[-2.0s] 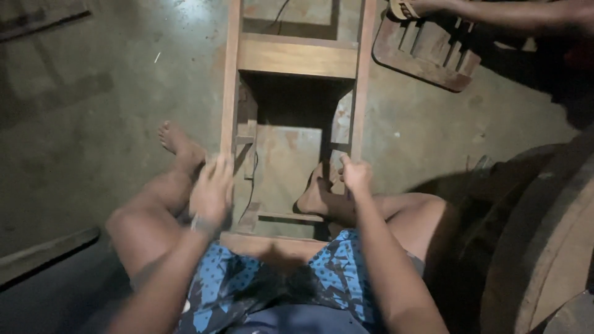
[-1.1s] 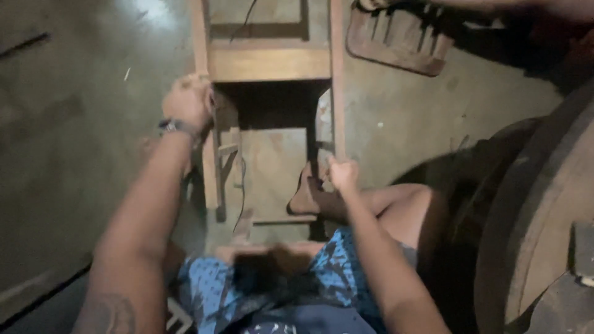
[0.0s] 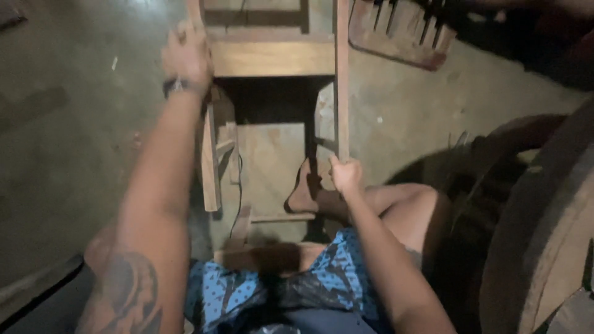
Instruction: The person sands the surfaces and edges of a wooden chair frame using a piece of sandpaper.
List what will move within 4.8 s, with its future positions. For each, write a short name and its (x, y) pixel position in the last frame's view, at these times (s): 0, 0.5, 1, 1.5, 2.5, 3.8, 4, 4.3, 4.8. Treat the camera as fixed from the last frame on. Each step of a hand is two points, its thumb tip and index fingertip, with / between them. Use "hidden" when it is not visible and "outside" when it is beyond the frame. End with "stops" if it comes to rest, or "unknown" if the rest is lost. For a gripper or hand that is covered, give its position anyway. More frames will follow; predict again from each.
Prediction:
wooden chair frame: (273, 73) (271, 68) (271, 72) (270, 71) (272, 71) (258, 70) (232, 74) (227, 65) (227, 71)
folded gray sandpaper piece: (188, 30) (200, 196) (188, 52) (189, 42) (190, 24) hidden hidden hidden (191, 187)
left hand: (200, 42)/(194, 44) (216, 202)/(213, 189) (195, 53)/(182, 54) (201, 128)/(201, 103) (201, 37)/(191, 29) (181, 177)/(185, 177) (158, 183)/(163, 182) (134, 173)/(137, 183) (165, 191)/(161, 187)
right hand: (332, 156)/(333, 171) (328, 158)/(328, 167) (332, 156)/(333, 165) (333, 153)/(343, 162) (331, 154)/(333, 166) (318, 178)/(318, 184) (296, 174)/(301, 184) (276, 177)/(282, 198) (275, 177)/(292, 173)

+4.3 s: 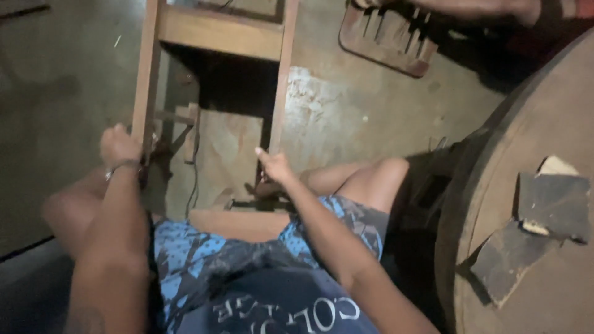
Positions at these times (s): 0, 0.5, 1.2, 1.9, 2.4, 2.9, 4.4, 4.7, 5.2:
wooden chair frame: (220, 49) (219, 53) (219, 56) (219, 56) (219, 56) (219, 56) (212, 58) (208, 61) (206, 63)
folded gray sandpaper piece: hidden (174, 152) (278, 146) (278, 172) (286, 90) (263, 161) (270, 146) (262, 162) (282, 144)
left hand: (123, 135)/(124, 145) (149, 151)/(147, 149) (280, 161)/(284, 146) (276, 179)/(288, 166) (295, 114)/(295, 94) (257, 188)/(262, 185) (162, 109)/(122, 104) stops
right hand: (256, 152)/(260, 172) (255, 150)/(273, 154) (301, 186)/(306, 170) (321, 166)/(323, 150) (314, 144)/(323, 132) (254, 166)/(274, 145) (276, 128)/(291, 128) (263, 143)/(265, 165) (289, 141)/(293, 145)

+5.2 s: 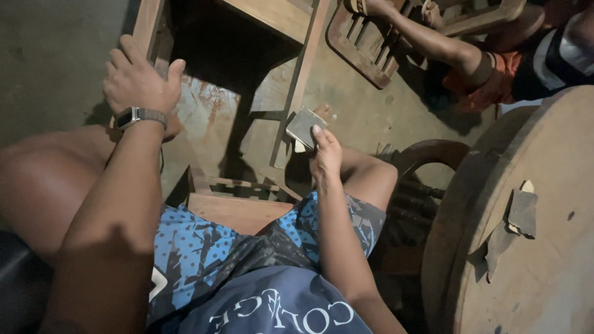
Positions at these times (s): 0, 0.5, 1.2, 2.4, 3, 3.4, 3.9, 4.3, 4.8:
wooden chair frame: (239, 17) (239, 18) (241, 18) (248, 19) (248, 19) (248, 19) (246, 19) (245, 21) (249, 5)
folded gray sandpaper piece: (305, 128) (294, 122) (298, 123) (301, 133) (282, 160) (292, 136) (296, 133) (295, 140) (313, 62)
left hand: (179, 60)/(122, 38) (176, 60)/(123, 37) (176, 59)/(124, 37) (289, 122)/(289, 118) (290, 141)/(288, 144) (227, 84)/(219, 86) (160, 39)/(132, 27) (166, 38)/(137, 42) (170, 41)/(138, 40)
right hand: (315, 126)/(316, 131) (291, 140)/(291, 122) (300, 119)/(307, 118) (291, 125)/(317, 103) (294, 132)/(293, 133) (312, 116)/(307, 139) (289, 120)/(299, 124) (299, 130)/(302, 131) (313, 47)/(320, 62)

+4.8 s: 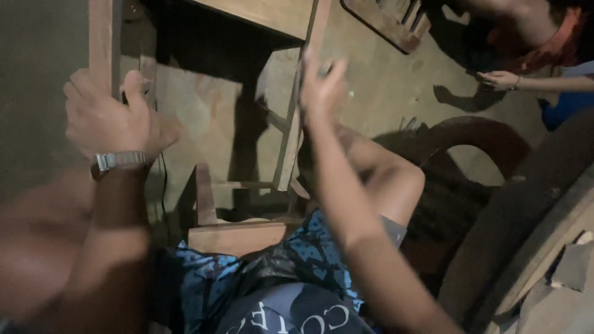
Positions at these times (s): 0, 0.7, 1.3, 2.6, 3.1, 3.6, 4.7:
wooden chair frame: (223, 17) (222, 14) (218, 7) (209, 9) (215, 15) (220, 4) (221, 11)
folded gray sandpaper piece: (314, 72) (285, 172) outside (303, 38) (295, 131) outside hidden
left hand: (132, 75)/(92, 83) (137, 70)/(92, 80) (129, 74)/(95, 82) (135, 76)/(89, 84) (142, 80)/(79, 79) (143, 76)/(88, 79) (111, 56)/(117, 103)
right hand: (312, 56)/(324, 69) (290, 152)/(298, 163) outside (319, 14)/(343, 22) (307, 90)/(318, 105) outside outside

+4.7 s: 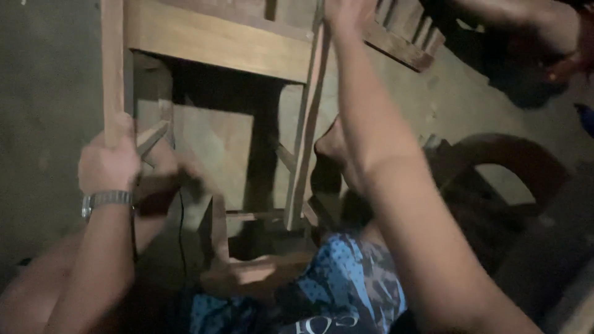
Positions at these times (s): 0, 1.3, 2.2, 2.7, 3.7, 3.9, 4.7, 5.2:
wooden chair frame: (221, 63) (220, 64) (229, 74) (215, 66) (215, 47) (212, 53) (211, 56) (214, 66)
folded gray sandpaper piece: hidden (300, 90) (304, 136) (306, 73) hidden hidden (309, 97) hidden
left hand: (124, 112)/(131, 153) (121, 104)/(122, 148) (127, 108)/(122, 138) (121, 106)/(121, 140) (124, 103)/(119, 141) (125, 106)/(123, 148) stops
right hand: outside (316, 70)/(325, 74) (317, 111)/(321, 115) (308, 50)/(323, 55) (295, 44)/(317, 56) (292, 48)/(334, 51) (295, 84)/(321, 86) (296, 76)/(322, 79)

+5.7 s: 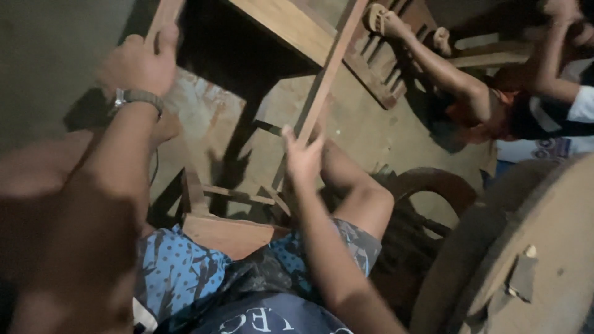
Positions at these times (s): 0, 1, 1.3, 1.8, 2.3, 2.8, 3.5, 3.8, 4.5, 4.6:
folded gray sandpaper piece: hidden hidden hidden hidden (295, 177) (334, 67) (294, 174) hidden hidden hidden
right hand: (287, 127)/(323, 133) (290, 130)/(320, 135) (285, 136)/(322, 130) (332, 18)/(363, 29) (279, 161)/(311, 158) (317, 50)/(346, 57) (280, 157)/(314, 156) (290, 124)/(332, 122) (329, 35)/(354, 47) (320, 74)/(339, 76)

